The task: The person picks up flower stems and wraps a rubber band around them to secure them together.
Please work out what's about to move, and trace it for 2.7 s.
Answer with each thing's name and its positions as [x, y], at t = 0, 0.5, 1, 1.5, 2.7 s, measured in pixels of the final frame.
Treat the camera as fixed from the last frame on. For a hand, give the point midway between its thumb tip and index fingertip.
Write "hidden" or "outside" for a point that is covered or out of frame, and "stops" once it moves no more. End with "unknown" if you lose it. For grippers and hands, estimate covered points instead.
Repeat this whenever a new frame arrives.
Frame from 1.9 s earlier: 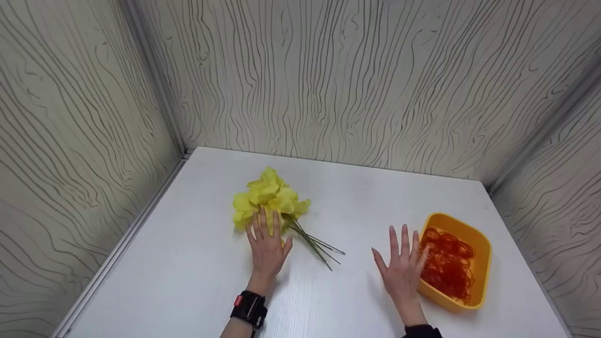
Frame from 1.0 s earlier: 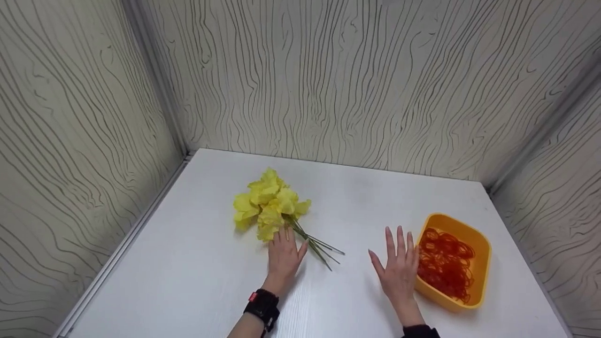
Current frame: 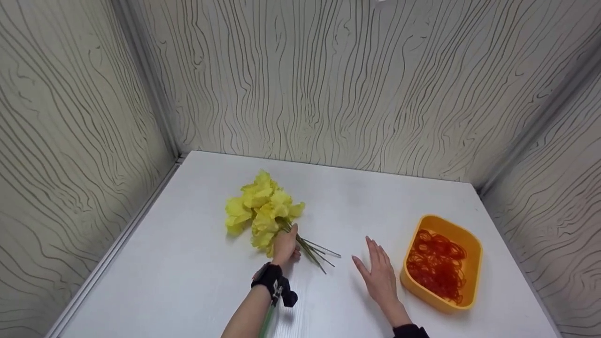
bunch of yellow flowers: [273, 212] [274, 212] [273, 211] [269, 207] [276, 197]

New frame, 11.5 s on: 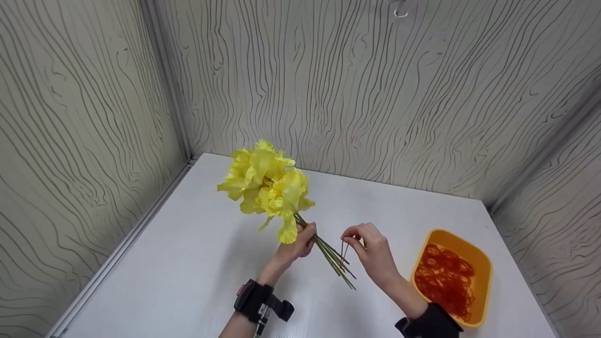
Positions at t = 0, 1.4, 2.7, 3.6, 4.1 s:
bunch of yellow flowers: [281, 198] [290, 201] [264, 206] hidden hidden
red rubber band: [344, 251] [338, 247] [320, 252] [342, 248] hidden
right hand: [350, 246] [347, 238] [316, 284] [359, 262] unknown

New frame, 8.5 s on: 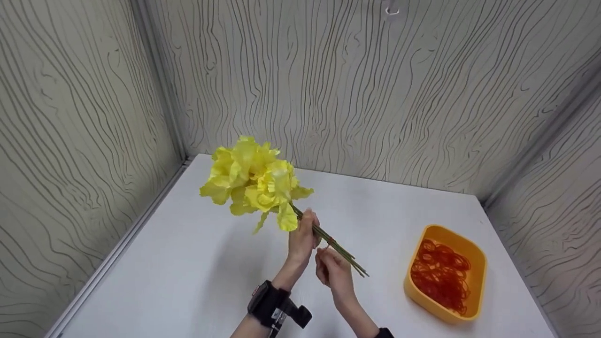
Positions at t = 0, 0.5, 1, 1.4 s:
right hand: [327, 265] [333, 278] [346, 275] [354, 275]

